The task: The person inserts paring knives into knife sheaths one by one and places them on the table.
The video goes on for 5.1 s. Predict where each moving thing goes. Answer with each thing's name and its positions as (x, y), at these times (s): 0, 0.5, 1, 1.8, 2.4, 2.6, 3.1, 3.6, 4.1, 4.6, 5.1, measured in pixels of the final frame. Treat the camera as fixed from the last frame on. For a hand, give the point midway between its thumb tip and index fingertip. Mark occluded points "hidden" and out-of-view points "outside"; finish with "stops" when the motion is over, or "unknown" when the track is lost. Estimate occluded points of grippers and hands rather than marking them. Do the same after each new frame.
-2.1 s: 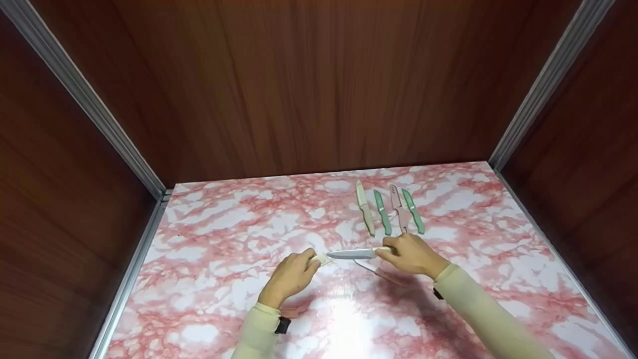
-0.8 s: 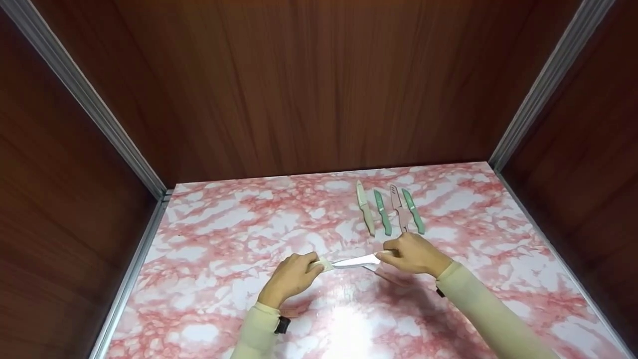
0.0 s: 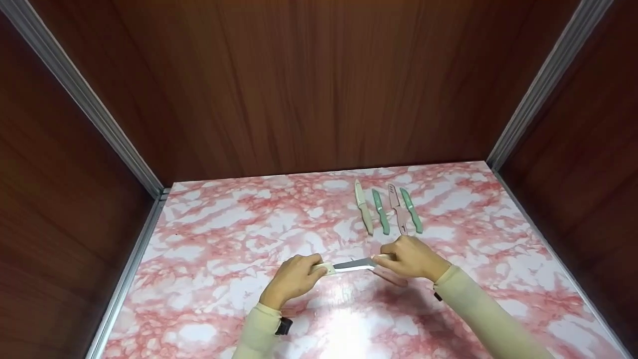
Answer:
cream knife sheath: (323, 267) (324, 268) (325, 269) (329, 270) (331, 271) (331, 270) (333, 271) stops
left hand: (329, 268) (331, 269) (333, 271) (335, 272) (337, 272) (338, 272) stops
right hand: (389, 259) (388, 261) (387, 262) (385, 263) (384, 264) (382, 264) (381, 265) (379, 265) stops

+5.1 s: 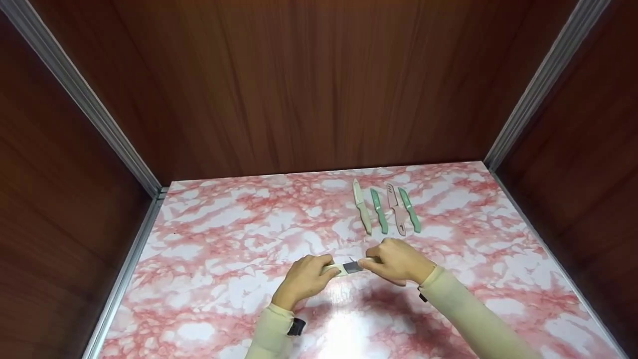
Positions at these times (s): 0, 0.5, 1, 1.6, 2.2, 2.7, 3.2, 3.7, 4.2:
cream-handled paring knife: (360, 265) (360, 265) (359, 266) (360, 266) (360, 266) (360, 265) (359, 264) (359, 263) (370, 254)
cream knife sheath: (336, 268) (339, 268) (341, 267) (343, 268) (344, 268) (345, 267) (346, 266) (344, 265) (342, 256)
left hand: (341, 269) (344, 268) (345, 268) (347, 268) (349, 270) (350, 268) (352, 268) (348, 266) (313, 267)

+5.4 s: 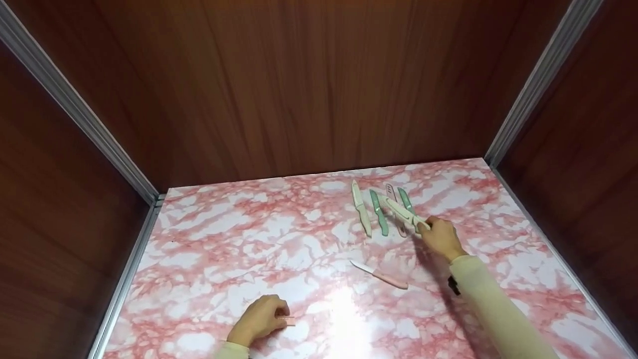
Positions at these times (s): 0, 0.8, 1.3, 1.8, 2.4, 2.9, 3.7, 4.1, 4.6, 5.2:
cream-handled paring knife: (417, 220) (432, 217) stops
cream knife sheath: (397, 207) (421, 203) stops
pink-handled paring knife: (379, 274) (379, 274) (379, 274) (379, 274) (379, 274) (379, 274) (374, 277) (371, 275) (368, 270) (366, 271)
pink knife sheath: (286, 321) (285, 323) (286, 315) (284, 304) (294, 287) (301, 281) (306, 281) (311, 279) (317, 276) (318, 275)
left hand: (294, 318) (295, 320) (298, 314) (295, 305) (303, 288) (308, 283) (315, 282) (320, 280) (325, 278) (327, 276)
right hand: (425, 222) (439, 219) (439, 217) (436, 214) (419, 222) (388, 262) (384, 274) (381, 269) (376, 265) (372, 268)

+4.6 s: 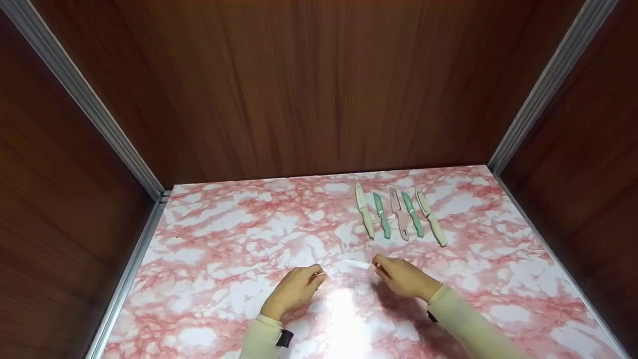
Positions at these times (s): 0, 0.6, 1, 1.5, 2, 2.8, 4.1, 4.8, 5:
pink-handled paring knife: (372, 267) (370, 268) (366, 269) (365, 274) (364, 277) (364, 279) (360, 280) stops
pink knife sheath: (320, 274) (322, 273) (323, 273) (326, 274) (327, 277) (331, 280) stops
left hand: (328, 277) (330, 275) (330, 275) (333, 277) (334, 279) (341, 281) stops
right hand: (378, 266) (374, 269) (373, 271) (370, 271) (368, 275) (371, 278) (368, 278) stops

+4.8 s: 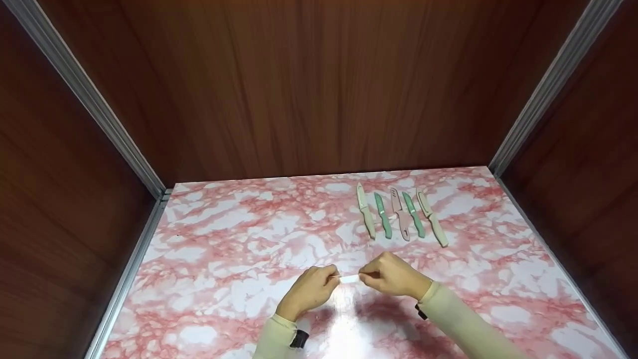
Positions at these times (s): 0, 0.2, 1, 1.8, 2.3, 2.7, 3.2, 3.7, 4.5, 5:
pink-handled paring knife: (359, 277) (359, 277) (357, 276) (355, 277) (355, 276) (353, 276) (352, 275) (350, 276) (358, 273) (374, 246)
pink knife sheath: (336, 277) (336, 277) (338, 277) (340, 276) (342, 275) (344, 275) (344, 274) (343, 275) (346, 273) (355, 241)
left hand: (344, 278) (345, 278) (345, 278) (347, 277) (348, 276) (351, 277) (349, 276) (351, 275) (351, 275) (315, 273)
right hand: (366, 276) (365, 276) (367, 276) (364, 275) (364, 275) (360, 276) (359, 276) (355, 275) (362, 273) (381, 245)

